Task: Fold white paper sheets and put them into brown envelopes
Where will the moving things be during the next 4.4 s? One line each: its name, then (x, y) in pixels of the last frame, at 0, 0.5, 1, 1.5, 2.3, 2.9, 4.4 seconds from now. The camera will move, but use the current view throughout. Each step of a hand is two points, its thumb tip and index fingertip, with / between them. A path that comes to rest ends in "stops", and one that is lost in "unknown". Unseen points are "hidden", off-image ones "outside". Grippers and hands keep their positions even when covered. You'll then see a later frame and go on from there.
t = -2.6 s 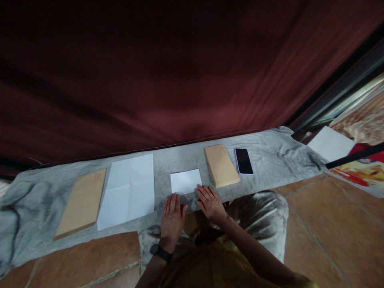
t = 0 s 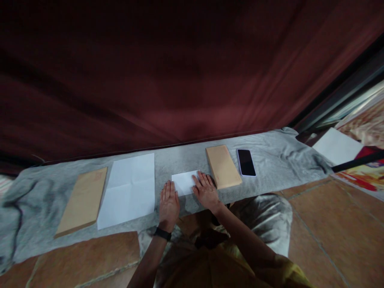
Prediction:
left hand: (176, 193)/(173, 182) (192, 201)/(186, 188) (189, 206)/(180, 192) (189, 206)/(184, 192) (187, 210)/(179, 194) (186, 212)/(178, 196) (185, 188)/(176, 178)
right hand: (193, 188)/(193, 176) (194, 189)/(193, 177) (199, 187)/(196, 177) (207, 188)/(199, 177) (193, 204)/(189, 194) (196, 203)/(190, 194) (191, 188)/(191, 178)

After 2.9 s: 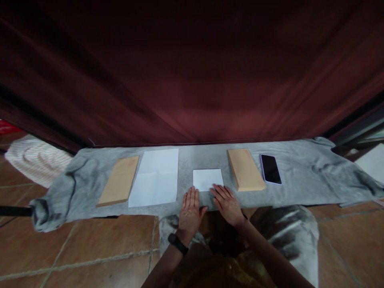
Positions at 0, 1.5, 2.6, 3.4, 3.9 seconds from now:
left hand: (205, 206)/(198, 190) (205, 184)/(197, 173) (211, 200)/(209, 185) (209, 204)/(205, 188) (204, 206)/(198, 189)
right hand: (215, 199)/(210, 190) (211, 185)/(211, 175) (211, 187)/(211, 175) (218, 198)/(214, 186) (219, 199)/(216, 186)

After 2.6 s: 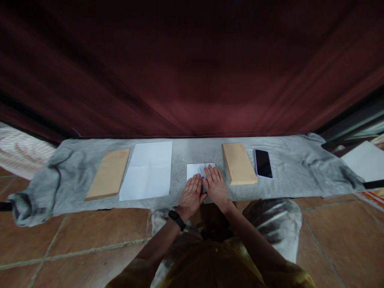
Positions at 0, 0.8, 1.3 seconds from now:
left hand: (204, 194)/(203, 179) (202, 198)/(198, 182) (196, 199)/(192, 183)
right hand: (205, 181)/(204, 170) (211, 192)/(208, 180) (211, 192)/(209, 180)

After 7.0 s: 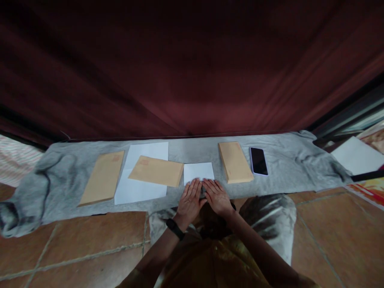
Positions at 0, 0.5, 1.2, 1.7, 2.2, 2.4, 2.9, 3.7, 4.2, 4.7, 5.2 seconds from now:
left hand: (205, 199)/(202, 183) (201, 198)/(201, 185) (196, 195)/(193, 180) (197, 195)/(194, 180) (201, 181)/(198, 167) (203, 176)/(200, 163) (198, 178)/(199, 165) (197, 187)/(191, 174) (207, 198)/(205, 182) (207, 200)/(205, 185) (205, 199)/(200, 183)
right hand: (207, 194)/(202, 184) (196, 184)/(193, 177) (210, 173)/(210, 163) (213, 170)/(210, 170) (215, 168)/(213, 166) (215, 167)/(213, 165) (202, 176)/(201, 169) (207, 178)/(207, 168) (207, 178)/(208, 168) (205, 187)/(202, 177) (209, 193)/(205, 182)

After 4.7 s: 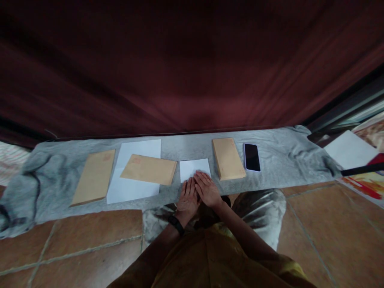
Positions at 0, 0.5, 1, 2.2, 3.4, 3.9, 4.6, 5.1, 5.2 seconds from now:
brown envelope: (149, 169) (149, 169) (149, 169) (149, 169) (166, 185) (165, 184) (168, 187) stops
left hand: (200, 197)/(198, 182) (198, 196)/(193, 181) (192, 197)/(185, 182) (170, 193)/(162, 179) (176, 202)/(175, 171) (178, 199)/(174, 172) (179, 202)/(180, 176) stops
right hand: (197, 185)/(194, 175) (201, 190)/(198, 179) (205, 190)/(203, 178) (171, 178)/(169, 181) (191, 187)/(193, 186) (193, 186)/(191, 184) unknown

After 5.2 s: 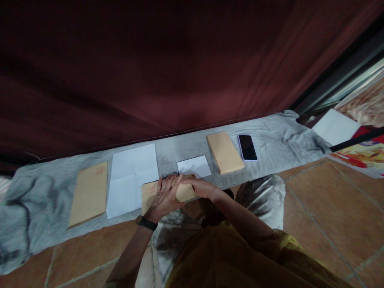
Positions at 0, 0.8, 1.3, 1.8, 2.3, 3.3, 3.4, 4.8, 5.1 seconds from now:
folded white paper sheet: (194, 167) (193, 169) (192, 169) (191, 168) (191, 177) (190, 178) (189, 178) (191, 176) (192, 176)
brown envelope: (169, 192) (156, 189) (144, 193) (145, 193) (151, 192) (154, 195) (155, 196) (166, 188) (168, 188)
left hand: (182, 202)/(181, 176) (172, 194)/(164, 169) (160, 197)/(152, 173) (161, 200)/(154, 173) (165, 203)/(162, 173) (167, 207)/(167, 176) (167, 207)/(167, 177) (179, 199)/(177, 170) (181, 199)/(179, 170)

